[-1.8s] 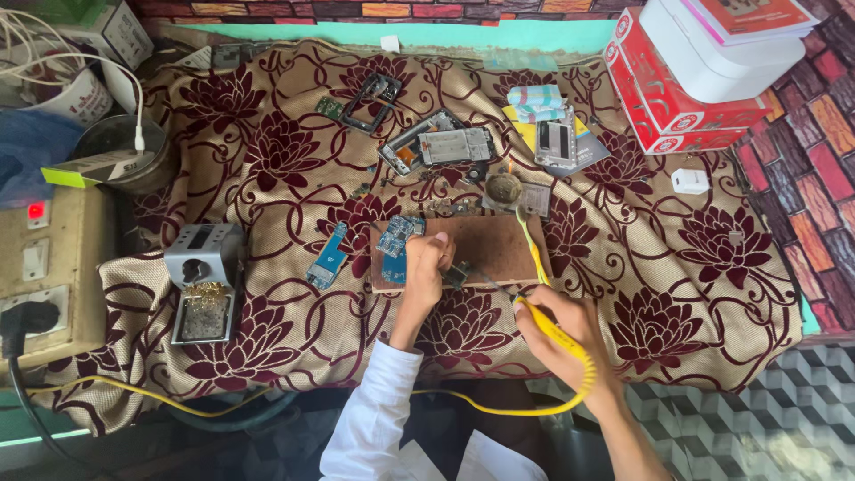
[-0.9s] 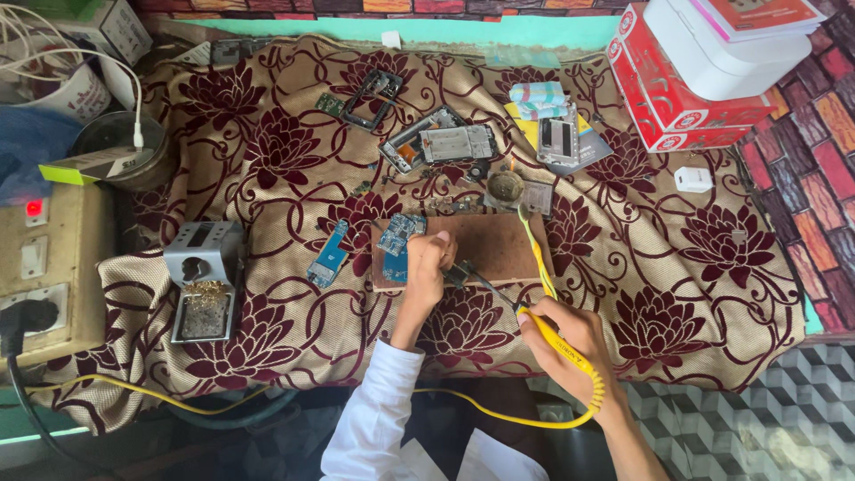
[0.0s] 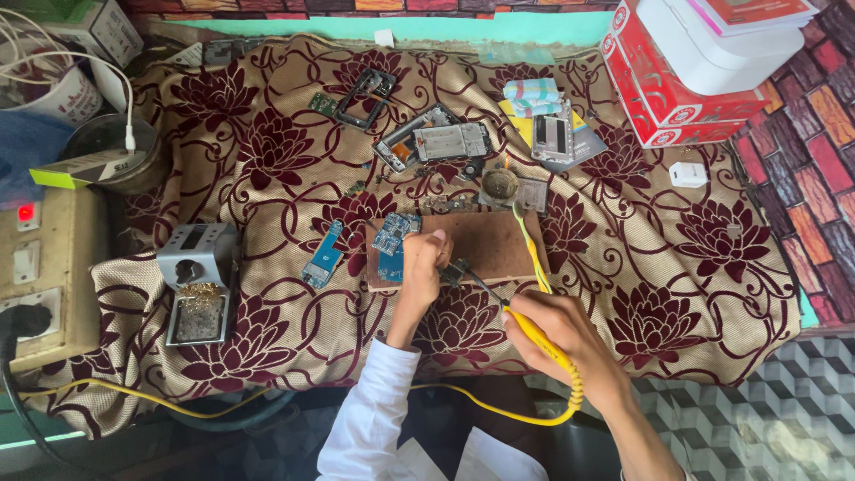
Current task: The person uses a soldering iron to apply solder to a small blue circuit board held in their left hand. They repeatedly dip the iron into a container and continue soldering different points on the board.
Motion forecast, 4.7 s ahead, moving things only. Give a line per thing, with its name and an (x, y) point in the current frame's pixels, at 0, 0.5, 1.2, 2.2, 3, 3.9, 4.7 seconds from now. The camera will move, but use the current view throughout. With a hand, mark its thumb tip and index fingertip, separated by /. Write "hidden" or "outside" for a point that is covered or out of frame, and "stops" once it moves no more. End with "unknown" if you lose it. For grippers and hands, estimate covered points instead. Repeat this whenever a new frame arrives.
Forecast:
yellow soldering iron: (522, 322) (531, 307) (537, 311) (528, 276) (536, 299) (537, 266) (529, 265)
right hand: (507, 324)/(523, 324) (512, 302)/(528, 310) (523, 301)/(536, 318) (510, 272)/(530, 281) (520, 299)/(531, 304) (517, 268)/(535, 277) (506, 266)/(532, 269)

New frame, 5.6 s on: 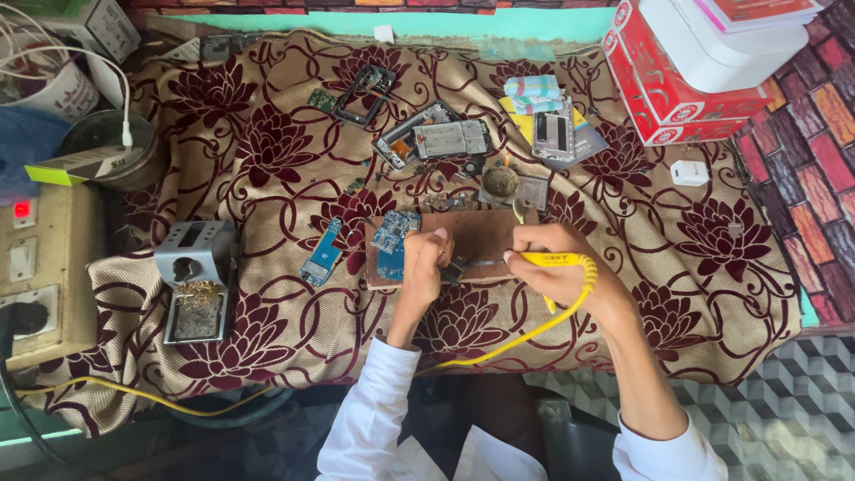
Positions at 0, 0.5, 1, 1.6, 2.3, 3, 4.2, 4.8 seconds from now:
yellow soldering iron: (532, 259) (536, 257) (530, 268) (530, 271) (533, 256) (540, 271) (556, 201) (550, 204)
right hand: (507, 260)/(532, 267) (514, 257)/(539, 266) (509, 273)/(533, 274) (510, 277)/(531, 279) (507, 253)/(534, 260) (517, 275)/(537, 281) (542, 201)/(546, 194) (540, 195)/(549, 201)

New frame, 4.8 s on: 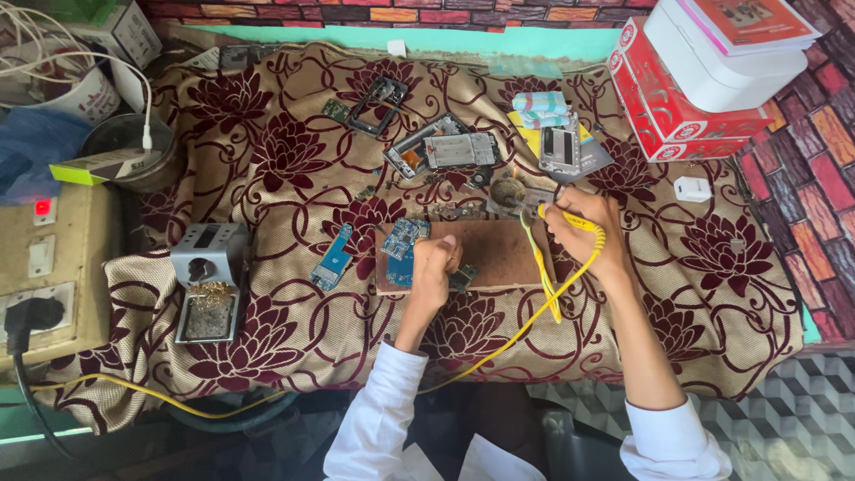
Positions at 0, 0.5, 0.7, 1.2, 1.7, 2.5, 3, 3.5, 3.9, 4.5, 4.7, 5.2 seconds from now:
yellow soldering iron: (558, 216) (562, 214) (563, 227) (557, 309) (551, 311) (544, 304) (549, 306) (544, 301) (548, 298) (549, 304) (549, 301) (541, 312)
right hand: (548, 207)/(557, 213) (557, 204)/(556, 212) (563, 217)/(560, 231) (557, 305)/(561, 317) (551, 309)/(550, 315) (537, 301)/(543, 307) (542, 305)/(548, 310) (532, 296)/(541, 304) (537, 293)/(546, 305) (534, 307)/(541, 305) (538, 299)/(547, 306) (531, 311)/(538, 318)

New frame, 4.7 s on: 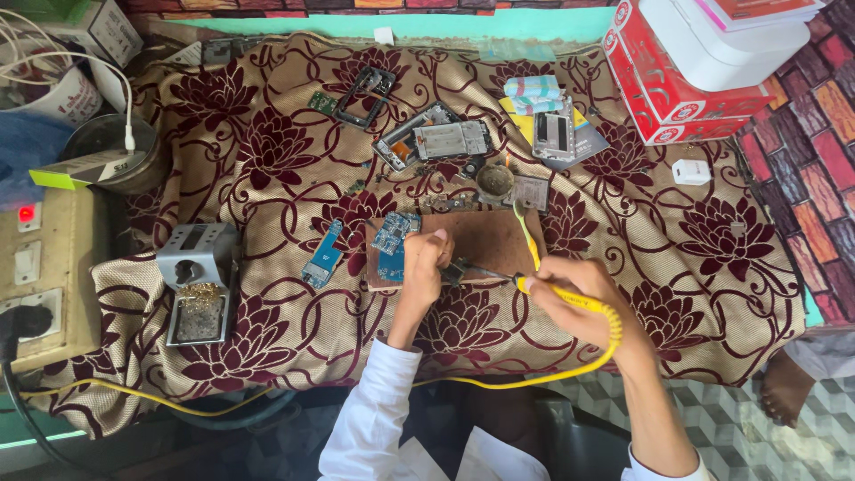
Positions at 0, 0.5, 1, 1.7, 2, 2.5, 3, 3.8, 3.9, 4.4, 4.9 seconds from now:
yellow soldering iron: (541, 290) (533, 302) (542, 310) (532, 307) (524, 312) (524, 324) (524, 324) (530, 320) (533, 319) (529, 322) (542, 324)
right hand: (530, 288)/(540, 295) (522, 300)/(531, 307) (539, 304)/(539, 311) (525, 295)/(529, 308) (517, 300)/(530, 316) (517, 316)/(531, 332) (517, 319)/(532, 335) (524, 311)/(534, 330) (525, 311)/(535, 328) (519, 315)/(532, 328) (545, 318)/(541, 329)

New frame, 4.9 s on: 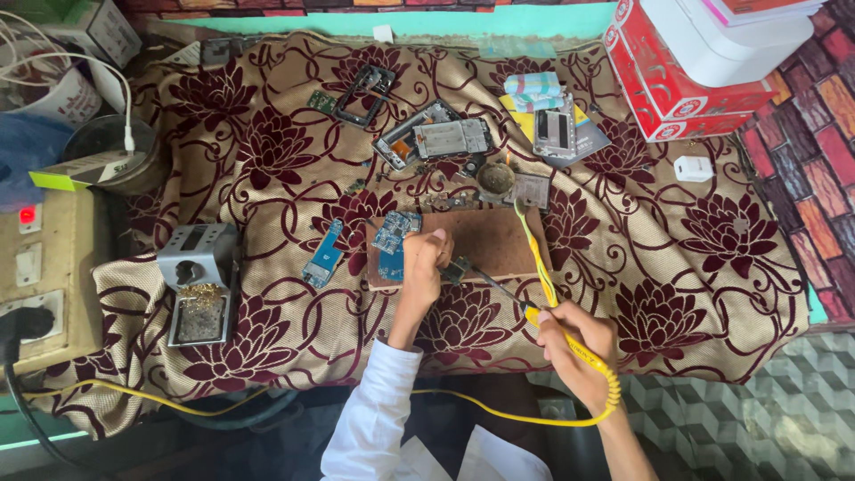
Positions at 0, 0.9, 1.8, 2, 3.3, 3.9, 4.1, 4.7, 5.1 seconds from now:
yellow soldering iron: (542, 323) (540, 316) (551, 297) (550, 289) (543, 291) (546, 299) (542, 305) (530, 306) (533, 304)
right hand: (545, 318)/(542, 329) (529, 311)/(536, 319) (544, 299)/(547, 299) (541, 287)/(551, 300) (531, 290)/(541, 295) (537, 297)/(544, 302) (531, 305)/(540, 304) (516, 303)/(531, 309) (525, 300)/(530, 303)

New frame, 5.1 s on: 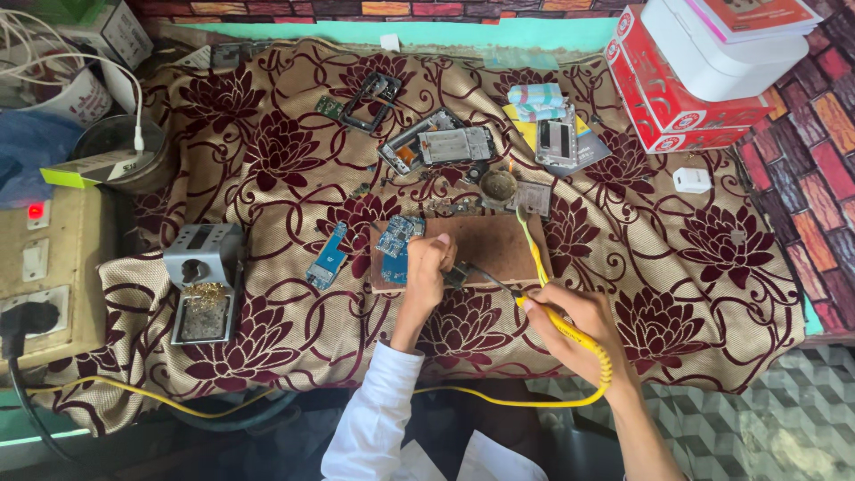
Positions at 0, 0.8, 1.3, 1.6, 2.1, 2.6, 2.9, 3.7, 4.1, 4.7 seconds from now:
yellow soldering iron: (537, 310) (532, 299) (529, 300) (535, 291) (526, 296) (530, 288) stops
right hand: (529, 306)/(534, 309) (517, 295)/(537, 305) (513, 303)/(534, 308) (520, 287)/(536, 297) (508, 297)/(528, 301) (513, 284)/(538, 290) (515, 292)/(535, 292) (516, 296)/(534, 296) (517, 295)/(535, 296) (515, 287)/(533, 288)

